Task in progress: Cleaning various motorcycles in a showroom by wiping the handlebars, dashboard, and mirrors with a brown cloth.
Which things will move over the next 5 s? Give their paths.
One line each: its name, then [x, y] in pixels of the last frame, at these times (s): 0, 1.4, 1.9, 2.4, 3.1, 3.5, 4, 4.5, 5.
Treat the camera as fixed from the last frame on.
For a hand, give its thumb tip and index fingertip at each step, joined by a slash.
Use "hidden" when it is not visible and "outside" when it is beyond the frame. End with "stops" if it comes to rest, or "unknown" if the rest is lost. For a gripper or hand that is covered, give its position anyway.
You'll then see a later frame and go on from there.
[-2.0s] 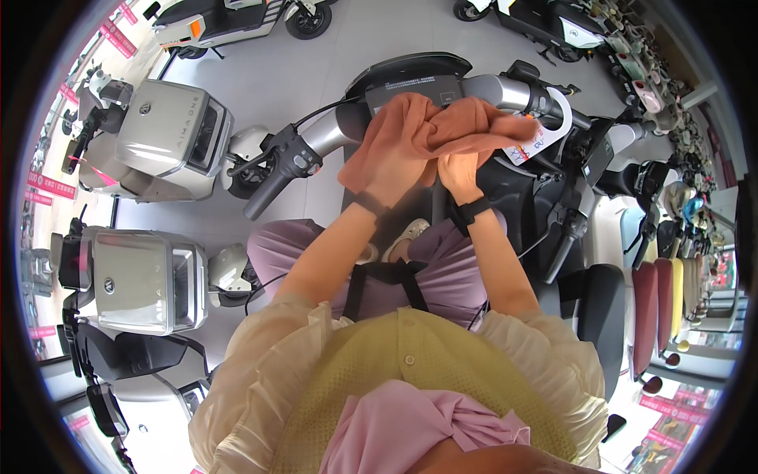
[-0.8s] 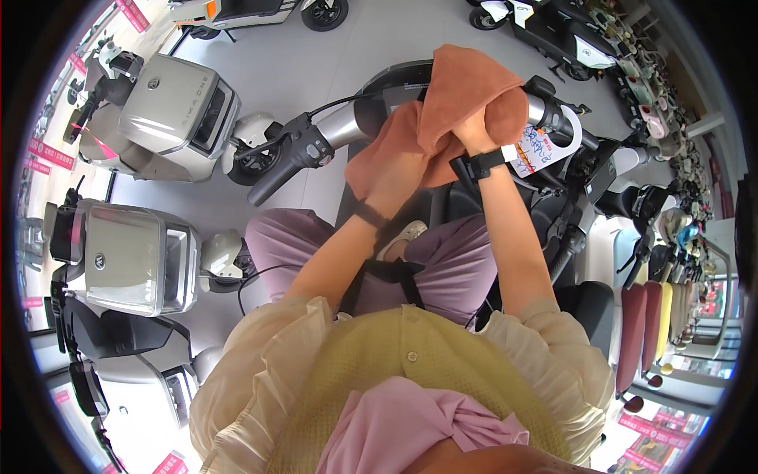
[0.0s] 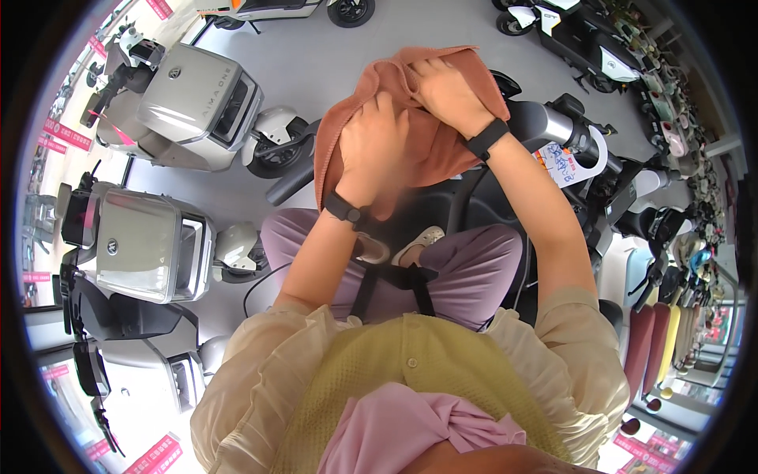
brown cleaning cloth: [412, 123] [461, 122] [460, 112] [382, 168] [331, 153] [326, 162] [379, 148] [452, 123] [455, 128]
left hand: [405, 114]/[388, 95] [459, 106]/[457, 96] [453, 114]/[450, 97] [377, 190]/[365, 163] [297, 132]/[287, 128] [297, 155]/[266, 143] [381, 177]/[373, 149] [454, 129]/[438, 99] [456, 120]/[445, 92]
right hand: [417, 84]/[410, 72] [468, 98]/[472, 92] [449, 103]/[454, 101] [366, 176]/[368, 160] [297, 121]/[332, 128] [327, 131]/[335, 122] [428, 147]/[441, 115] [471, 98]/[482, 80] [471, 100]/[482, 81]

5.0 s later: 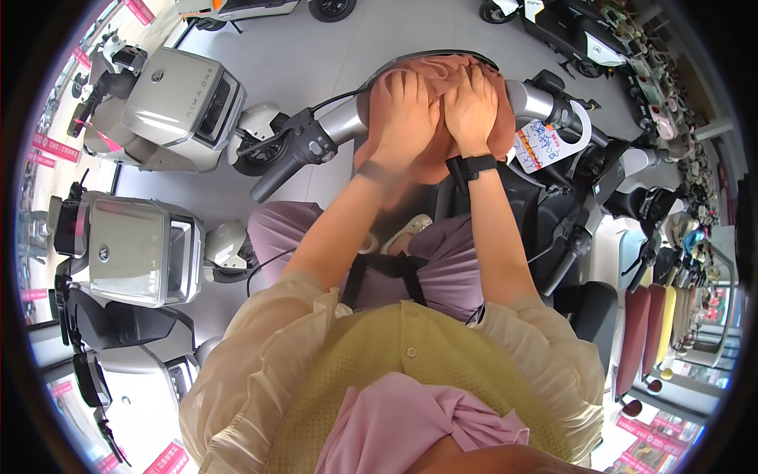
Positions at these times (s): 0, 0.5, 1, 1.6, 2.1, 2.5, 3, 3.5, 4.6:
brown cleaning cloth: [437, 113] [443, 120] [431, 104] [425, 108] [493, 102] [487, 110] [474, 117] [552, 126] [484, 118]
left hand: [437, 104]/[425, 77] [442, 142]/[431, 109] [415, 66]/[398, 61] [413, 66]/[402, 60] [485, 113]/[491, 78] [510, 124]/[505, 82] [472, 141]/[484, 111] [545, 117]/[558, 94] [422, 136]/[418, 99]
right hand: [452, 84]/[462, 66] [488, 127]/[491, 108] [438, 37]/[453, 53] [415, 44]/[427, 50] [539, 89]/[553, 75] [525, 69]/[533, 60] [519, 112]/[520, 98] [591, 101]/[595, 91] [457, 109]/[469, 84]

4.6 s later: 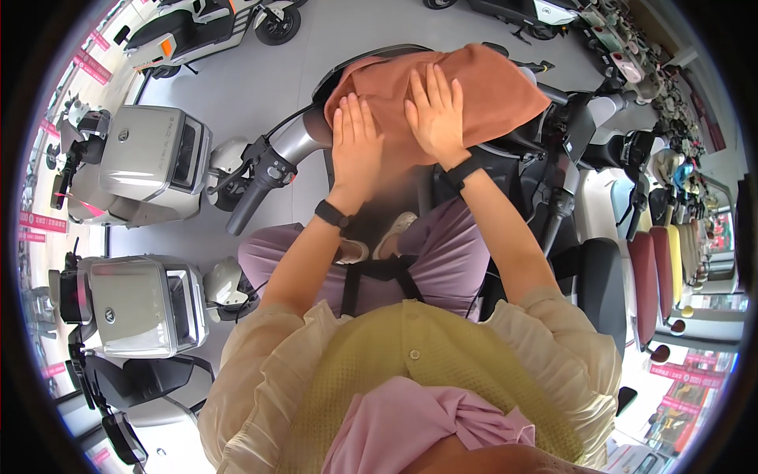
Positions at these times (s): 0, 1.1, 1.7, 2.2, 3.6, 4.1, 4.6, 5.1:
brown cleaning cloth: [436, 104] [387, 109] [400, 106] [391, 109] [272, 167] [293, 166] [328, 125] [306, 143]
left hand: [380, 136]/[366, 102] [372, 101]/[361, 78] [394, 116]/[387, 87] [382, 115]/[376, 95] [231, 182]/[208, 176] [219, 185]/[209, 185] [281, 131]/[270, 128] [276, 126]/[270, 125]
right hand: [407, 102]/[413, 75] [394, 80]/[400, 57] [410, 93]/[417, 65] [397, 100]/[398, 79] [335, 119]/[331, 98] [360, 105]/[365, 102] [394, 38]/[409, 25] [299, 83]/[319, 88]

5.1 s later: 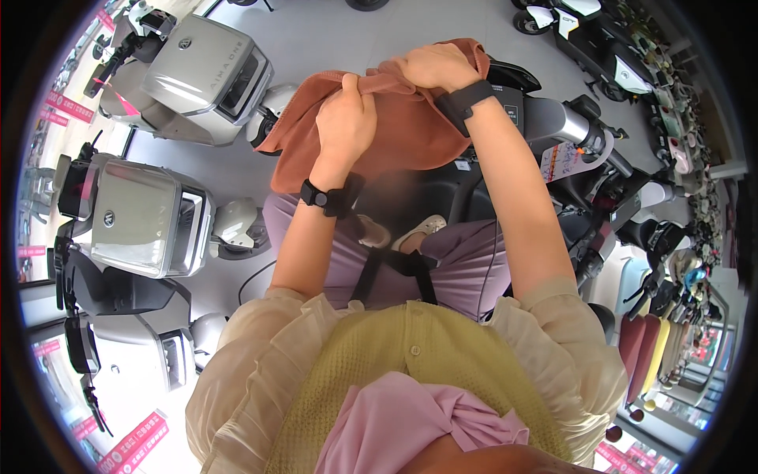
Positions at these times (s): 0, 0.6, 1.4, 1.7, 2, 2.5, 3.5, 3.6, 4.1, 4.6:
brown cleaning cloth: [385, 118] [415, 108] [447, 113] [448, 116] [460, 106] [462, 110] [478, 110] [477, 113] [384, 154] [329, 120]
left hand: [364, 90]/[357, 86] [414, 81]/[407, 54] [476, 117]/[484, 83] [472, 142]/[474, 119] [476, 90]/[467, 70] [471, 96]/[466, 74] [476, 115]/[481, 93] [476, 118]/[483, 94] [392, 168]/[388, 134] [308, 125]/[293, 109]
right hand: [399, 58]/[413, 70] [502, 39]/[504, 53] [485, 118]/[507, 102] [491, 142]/[509, 127] [495, 95]/[502, 83] [493, 98]/[503, 83] [494, 102]/[507, 79] [491, 107]/[506, 84] [394, 162]/[401, 135] [320, 103]/[335, 98]

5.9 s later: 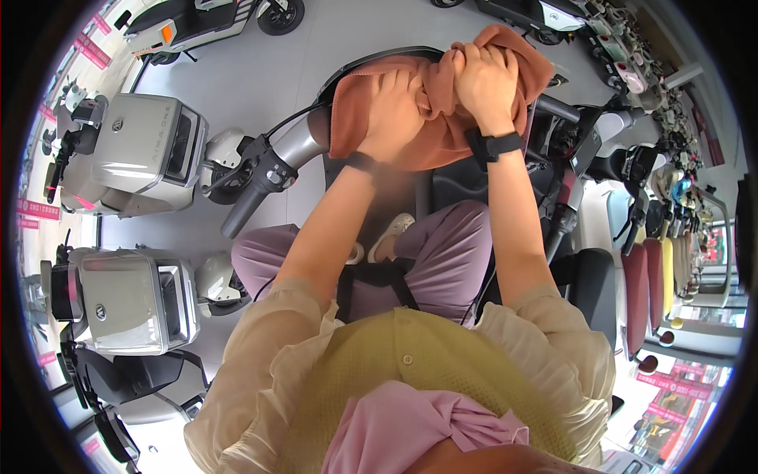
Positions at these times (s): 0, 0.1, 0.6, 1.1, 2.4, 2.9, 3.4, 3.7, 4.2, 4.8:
brown cleaning cloth: [438, 101] [435, 103] [455, 115] [464, 122] [431, 114] [397, 138] [297, 164] [294, 162] [285, 216] [265, 180]
left hand: [423, 102]/[423, 68] [423, 101]/[422, 67] [411, 113]/[417, 79] [430, 106]/[438, 78] [409, 96]/[409, 62] [400, 150]/[398, 111] [311, 175]/[252, 151] [291, 162]/[250, 143] [275, 224]/[253, 200] [248, 176]/[220, 161]
right hand: [464, 52]/[473, 53] [457, 51]/[466, 59] [544, 110]/[547, 103] [542, 85]/[541, 73] [462, 70]/[475, 50] [413, 130]/[415, 105] [303, 155]/[296, 117] [274, 126]/[282, 124] [303, 216]/[281, 196] [239, 163]/[247, 155]

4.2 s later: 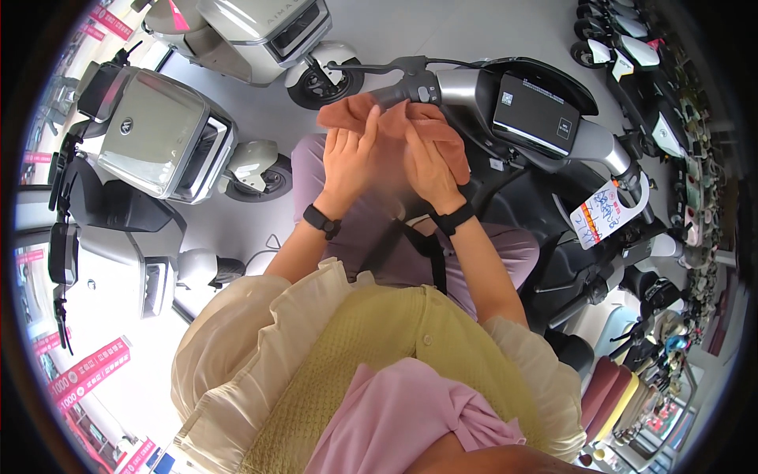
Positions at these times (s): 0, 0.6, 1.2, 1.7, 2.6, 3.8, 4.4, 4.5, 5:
brown cleaning cloth: [393, 136] [394, 95] [480, 135] [498, 124] [409, 98] [478, 87] [469, 79] [471, 77] [477, 73]
left hand: [375, 138]/[377, 103] [379, 82]/[362, 52] [462, 149]/[487, 117] [490, 136]/[500, 92] [398, 119]/[398, 74] [435, 122]/[455, 67] [432, 124]/[451, 73] [428, 124]/[449, 75] [401, 110]/[415, 89]
right hand: [406, 147]/[403, 118] [385, 64]/[394, 64] [522, 131]/[560, 113] [504, 111]/[524, 93] [436, 89]/[432, 67] [537, 76]/[540, 87] [530, 53]/[531, 72] [533, 54]/[532, 71] [522, 56]/[522, 72]

